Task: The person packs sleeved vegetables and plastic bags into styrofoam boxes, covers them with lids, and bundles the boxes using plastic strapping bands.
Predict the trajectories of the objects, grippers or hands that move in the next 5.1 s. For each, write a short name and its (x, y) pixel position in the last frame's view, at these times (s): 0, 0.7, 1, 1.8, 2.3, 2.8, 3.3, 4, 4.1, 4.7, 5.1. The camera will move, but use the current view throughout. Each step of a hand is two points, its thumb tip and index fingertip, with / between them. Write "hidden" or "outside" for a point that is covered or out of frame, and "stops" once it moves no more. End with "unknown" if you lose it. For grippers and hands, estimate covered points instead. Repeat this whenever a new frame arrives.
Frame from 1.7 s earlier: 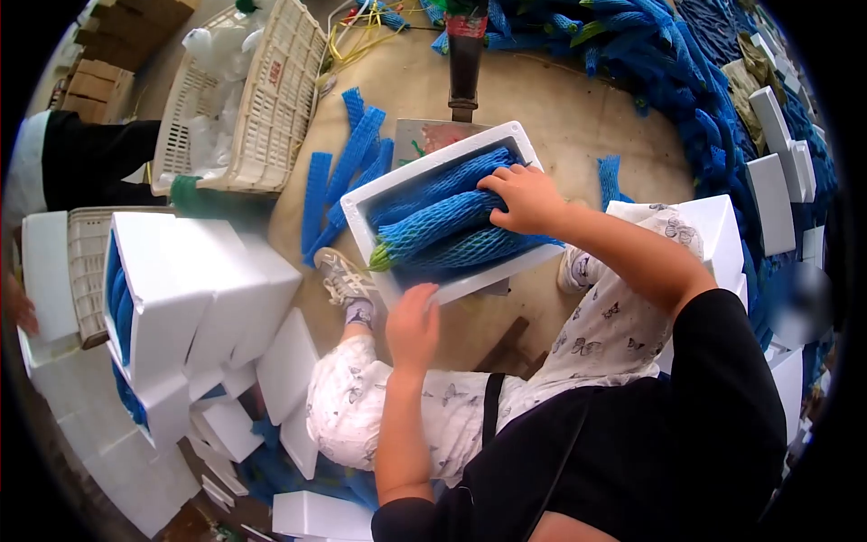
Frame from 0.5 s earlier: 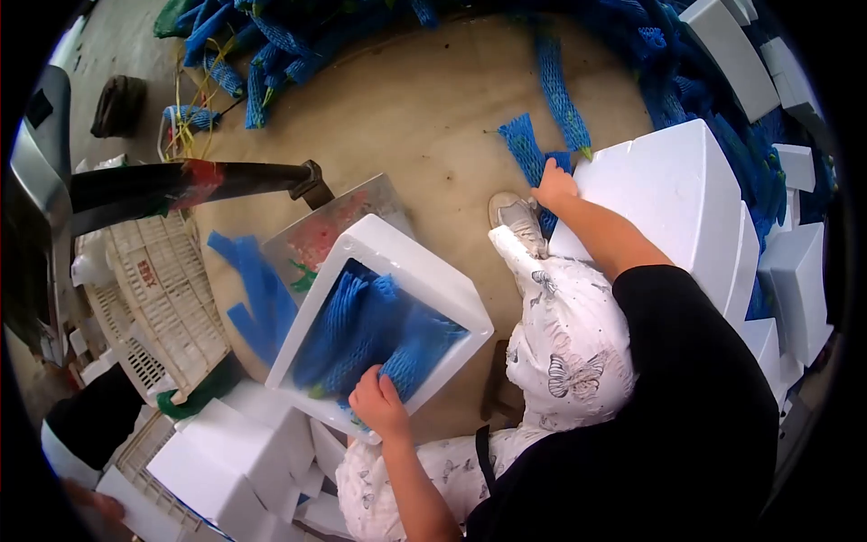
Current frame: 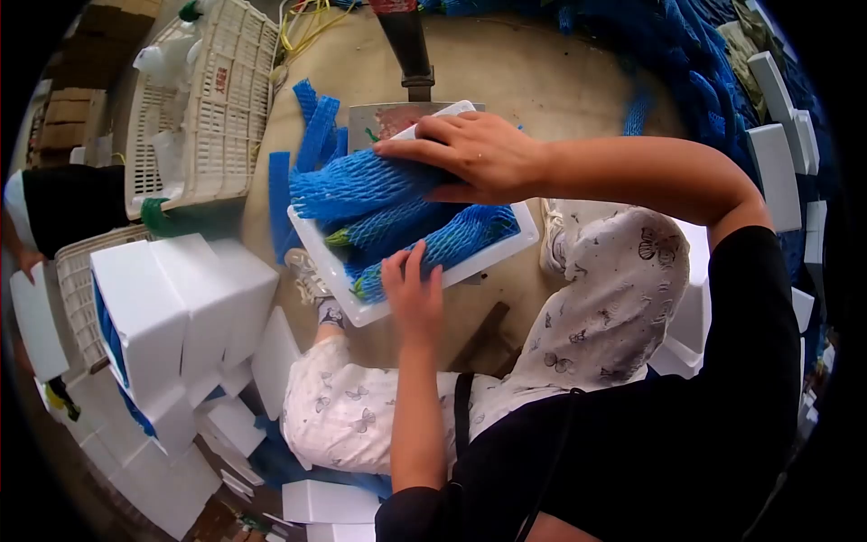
gourd in blue foam net: (386, 179) (398, 231) (398, 231) (398, 231) (436, 211) (430, 218) (433, 226) (440, 224) (441, 226) (436, 237) (434, 221)
gourd in blue foam net: (436, 251) (417, 264) (417, 264) (417, 264) (454, 254) (433, 264) (449, 289) (457, 295) (460, 304) (480, 329) (485, 323)
left hand: (433, 269)/(421, 246) (372, 329)/(367, 335) (389, 317)/(387, 320) (403, 292)/(388, 268) (403, 248)/(400, 213) (404, 242)/(397, 213) (408, 257)/(404, 219) (415, 256)/(412, 219) (418, 259)/(413, 220) (415, 259)/(405, 213) (425, 247)/(409, 204)
right hand: (441, 192)/(394, 152) (468, 375)/(464, 364) (459, 354)/(456, 344) (464, 282)/(447, 259) (449, 271)/(441, 244) (445, 275)/(432, 236) (461, 317)/(439, 270) (464, 320)/(440, 279) (466, 329)/(442, 292) (490, 355)/(460, 329) (497, 351)/(473, 332)

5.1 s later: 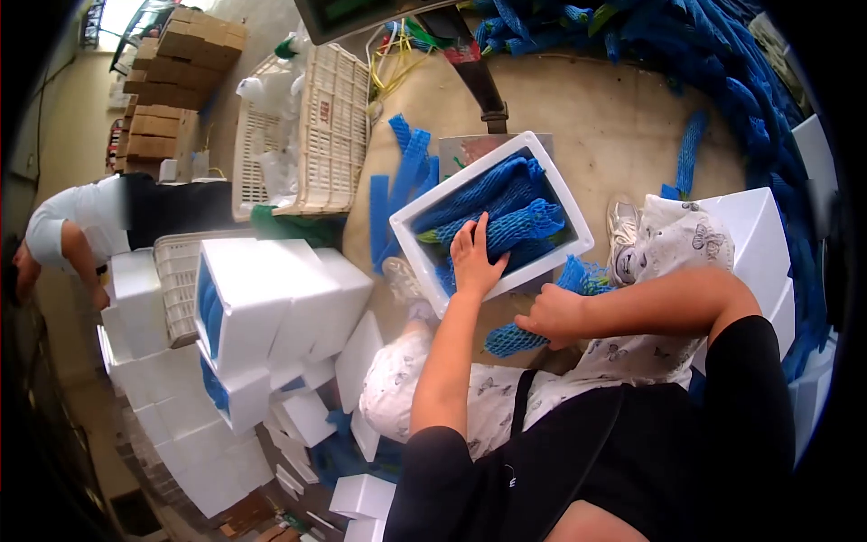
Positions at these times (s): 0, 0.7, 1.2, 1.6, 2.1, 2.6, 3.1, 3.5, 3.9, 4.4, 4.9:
gourd in blue foam net: (545, 312) (557, 314) (674, 135) (679, 164) (686, 148) stops
gourd in blue foam net: hidden hidden hidden hidden outside outside (682, 114) (673, 114) (665, 114) (655, 115) (655, 115)
gourd in blue foam net: hidden hidden hidden outside outside outside outside outside outside (635, 80) (500, 251)
left hand: (501, 253)/(487, 216) (510, 236)/(511, 210) (518, 235)/(520, 201) (519, 236)/(518, 208) (517, 237)/(515, 211) (519, 238)/(515, 211) (524, 233)/(518, 210) (518, 236)/(516, 211) (520, 236)/(515, 215) (522, 240)/(520, 203) (431, 270)/(420, 244)
right hand: (555, 342)/(536, 323) (563, 344)/(535, 323) (664, 139)/(667, 117) (673, 168)/(676, 147) outside outside (681, 120)/(694, 115) outside outside (626, 92)/(634, 82) (521, 260)/(485, 235)

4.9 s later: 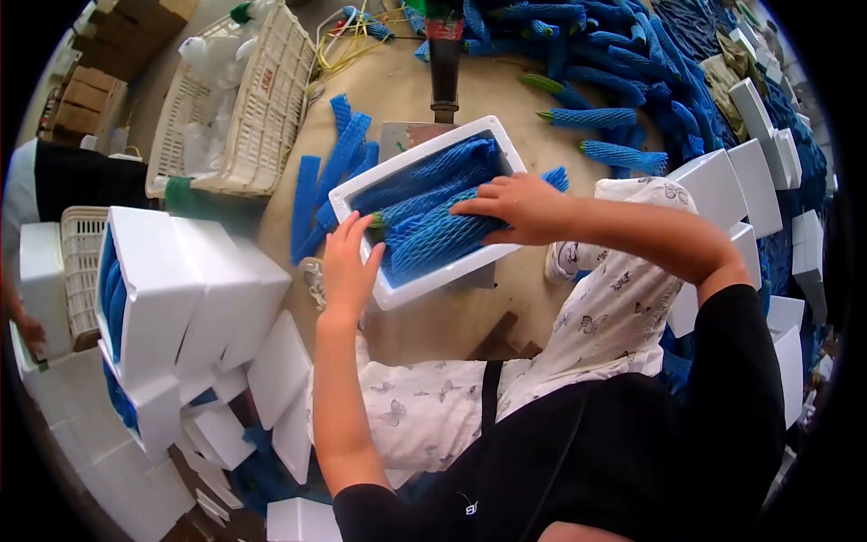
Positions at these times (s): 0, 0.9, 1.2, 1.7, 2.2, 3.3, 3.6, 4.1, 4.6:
white styrofoam box of sleeved vegetables: (433, 213) (433, 213) (433, 213) (433, 213) (433, 213) (433, 213) (433, 213) (443, 203) (115, 188)
gourd in blue foam net: (427, 207) (427, 207) (427, 207) (427, 207) (427, 207) (441, 192) (431, 196) stops
gourd in blue foam net: (427, 226) (427, 226) (427, 226) (447, 221) stops
gourd in blue foam net: (467, 228) (459, 246) stops
left hand: (384, 249)/(374, 218) (380, 249)/(375, 230) (394, 259)/(386, 239) (415, 270)/(407, 253) (401, 229)/(385, 208) (403, 197)/(391, 220) (429, 224)/(407, 195) (380, 266)/(365, 262) (65, 391)/(64, 389)
right hand: (494, 236)/(458, 207) (493, 291)/(488, 287) (494, 291)/(491, 286) (505, 221)/(504, 206) (495, 210)/(485, 193) (496, 211)/(478, 191) (484, 215)/(465, 177) (528, 195)/(536, 192) (125, 141)/(156, 138)

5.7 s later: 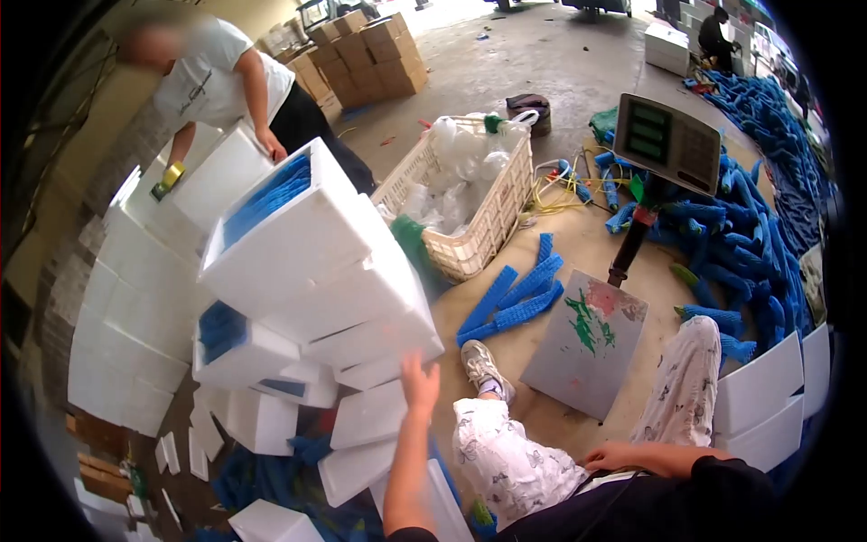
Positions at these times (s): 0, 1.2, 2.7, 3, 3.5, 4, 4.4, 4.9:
empty white styrofoam box: (759, 383) (759, 383) (747, 414) (749, 366) (747, 325) (655, 295) (618, 306) (624, 327)
empty white styrofoam box: (761, 436) (761, 436) (752, 483) (754, 451) (735, 418) (793, 359) (793, 329) (793, 329)
left hand: (432, 360)/(419, 343) (470, 532)/(459, 530) (751, 449)/(766, 424) (744, 405)/(763, 370) (728, 355)/(748, 324) (602, 299)/(599, 276) (555, 319)/(553, 302) (500, 330)/(498, 334)
right hand: (583, 461)/(582, 457) (678, 404)/(674, 392) (731, 479)/(738, 478) (731, 507)/(735, 511) unknown

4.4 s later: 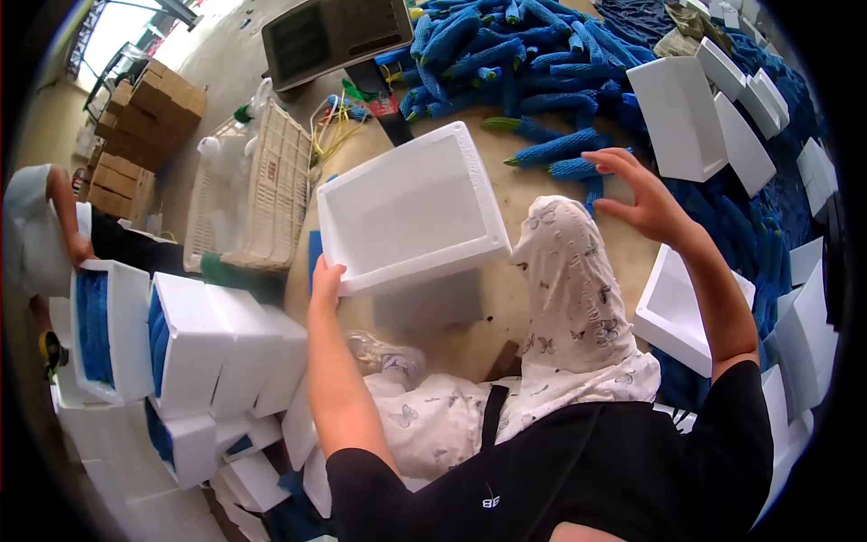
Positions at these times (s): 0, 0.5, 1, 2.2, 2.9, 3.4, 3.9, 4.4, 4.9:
empty white styrofoam box: (412, 210) (378, 247) (345, 185) (345, 185) (345, 185) (411, 175) (401, 178) stops
platform scale with display: (402, 138) (402, 138) (355, 144) (373, 129) (395, 128) stops
small wooden folding stool: hidden (502, 363) (502, 363) (502, 363) (501, 363) (499, 341) (497, 317) (462, 307) (480, 314)
left hand: (342, 268)/(338, 251) (331, 296)/(338, 297) (407, 294)/(412, 295) (426, 271)/(426, 280) (563, 351)/(565, 349) (519, 292)/(516, 285) (492, 328)/(491, 319) (464, 312)/(461, 307) (404, 285)/(393, 284)
right hand: (602, 206)/(591, 156) (465, 213)/(461, 180) (373, 112)/(374, 107) (484, 305)/(458, 305) (488, 261)/(467, 252) (461, 251)/(441, 229) (435, 235)/(409, 218) (459, 244)/(442, 237) (448, 315)/(452, 314)

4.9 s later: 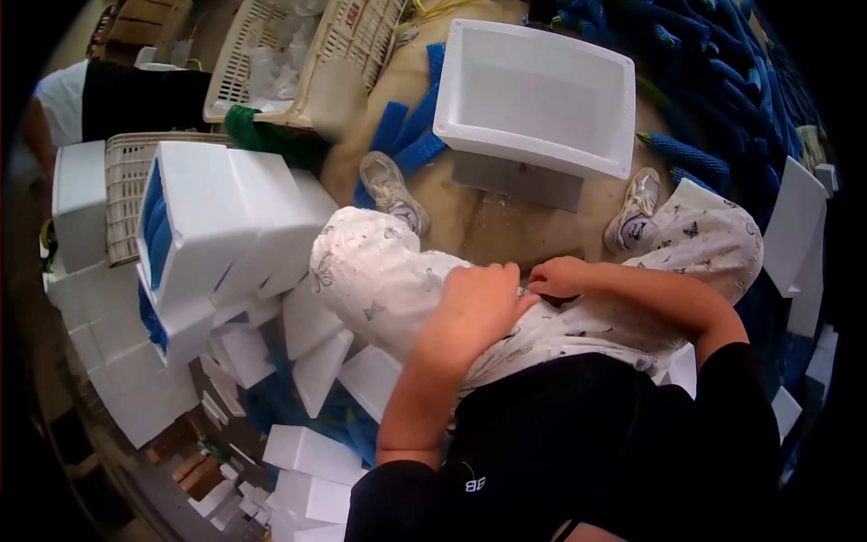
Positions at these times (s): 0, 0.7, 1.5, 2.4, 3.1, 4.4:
bottle wrapped in white plastic bag: hidden hidden (178, 104) (290, 116) hidden (488, 93)
small wooden folding stool: (553, 291) (473, 175) (412, 225) (405, 148) hidden hidden
left hand: (535, 292)/(516, 275) (390, 66)/(376, 61) (277, 79)/(271, 64) (262, 106)/(262, 109) unknown
right hand: (533, 295)/(531, 286) (510, 319)/(515, 302) (499, 290)/(500, 276) (496, 275)/(482, 260) (284, 44)/outside (556, 95)/(556, 76)

